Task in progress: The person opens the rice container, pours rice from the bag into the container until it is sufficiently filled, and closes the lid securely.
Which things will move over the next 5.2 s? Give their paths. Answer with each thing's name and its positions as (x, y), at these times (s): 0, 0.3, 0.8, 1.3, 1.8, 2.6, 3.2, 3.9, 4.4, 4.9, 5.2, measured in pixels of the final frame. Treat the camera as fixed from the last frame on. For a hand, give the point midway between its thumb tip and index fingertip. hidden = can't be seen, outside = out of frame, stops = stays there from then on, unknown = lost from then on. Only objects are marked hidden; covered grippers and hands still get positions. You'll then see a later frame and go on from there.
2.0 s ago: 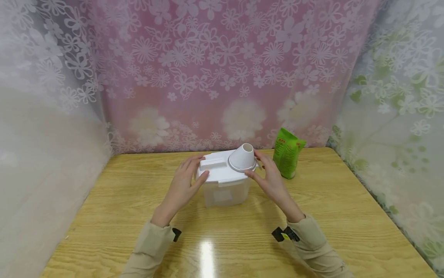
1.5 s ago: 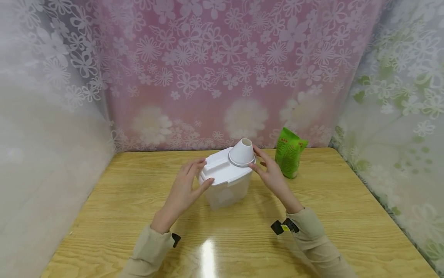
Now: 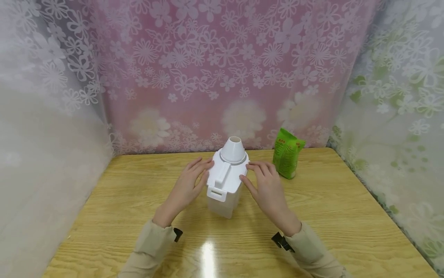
right hand: (248, 172) (249, 169) (250, 165) (249, 164) (248, 164) (233, 177) stops

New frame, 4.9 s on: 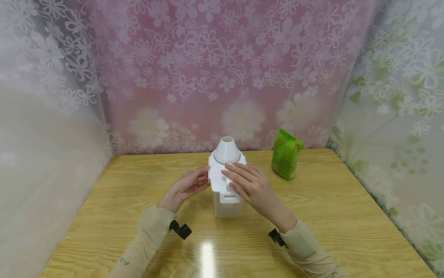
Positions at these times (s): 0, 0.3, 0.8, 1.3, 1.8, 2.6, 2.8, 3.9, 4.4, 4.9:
left hand: (215, 170) (215, 170) (215, 170) (216, 170) (216, 169) (211, 163) (214, 165) (227, 175) stops

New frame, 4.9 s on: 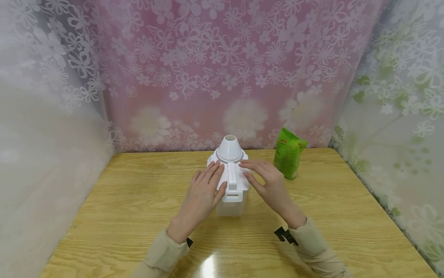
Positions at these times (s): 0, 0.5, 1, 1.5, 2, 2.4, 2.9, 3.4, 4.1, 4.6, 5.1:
right hand: (246, 169) (255, 162) (251, 165) (250, 164) (250, 165) (250, 164) (251, 162) (253, 160) (254, 161) (251, 171) (251, 172)

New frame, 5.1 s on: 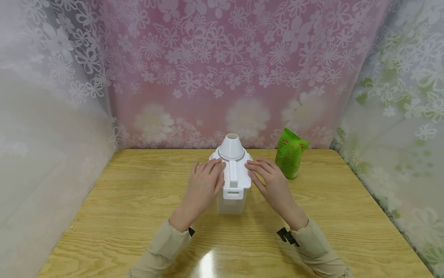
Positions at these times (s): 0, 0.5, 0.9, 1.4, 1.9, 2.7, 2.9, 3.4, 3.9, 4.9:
white lid with cone cup: (232, 164) (232, 164) (231, 164) (230, 159) (207, 149) (181, 166) (181, 170) (180, 173) (180, 176) (177, 176)
left hand: (229, 169) (238, 174) (237, 172) (229, 169) (204, 161) (180, 172) (180, 175) (180, 180) (182, 186) (219, 165)

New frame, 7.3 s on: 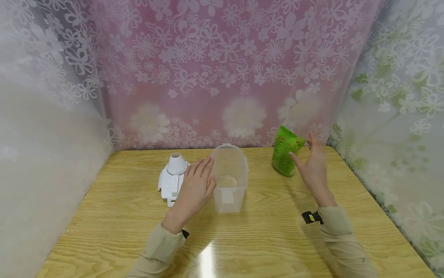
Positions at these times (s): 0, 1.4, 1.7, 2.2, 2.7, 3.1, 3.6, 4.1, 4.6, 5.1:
green rice bag: (287, 152) (286, 153) (285, 156) (285, 157) (284, 158) (283, 159) (283, 160) stops
right hand: (303, 143) (288, 156) (286, 160) (286, 161) (287, 161) (286, 162) (286, 161) (286, 165) stops

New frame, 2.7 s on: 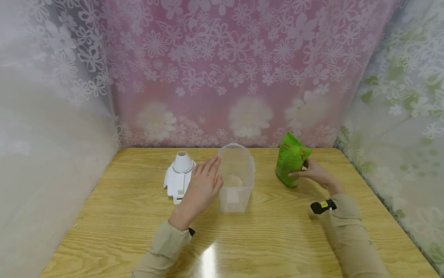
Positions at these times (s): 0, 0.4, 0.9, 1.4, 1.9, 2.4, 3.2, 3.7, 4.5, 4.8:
green rice bag: (291, 159) (290, 160) (290, 161) (290, 163) (289, 164) (288, 164) (288, 164) (289, 162) (283, 154) (279, 154)
right hand: (294, 162) (292, 163) (293, 162) (292, 167) (293, 166) (291, 169) (290, 171) (292, 167) (286, 161) (284, 162)

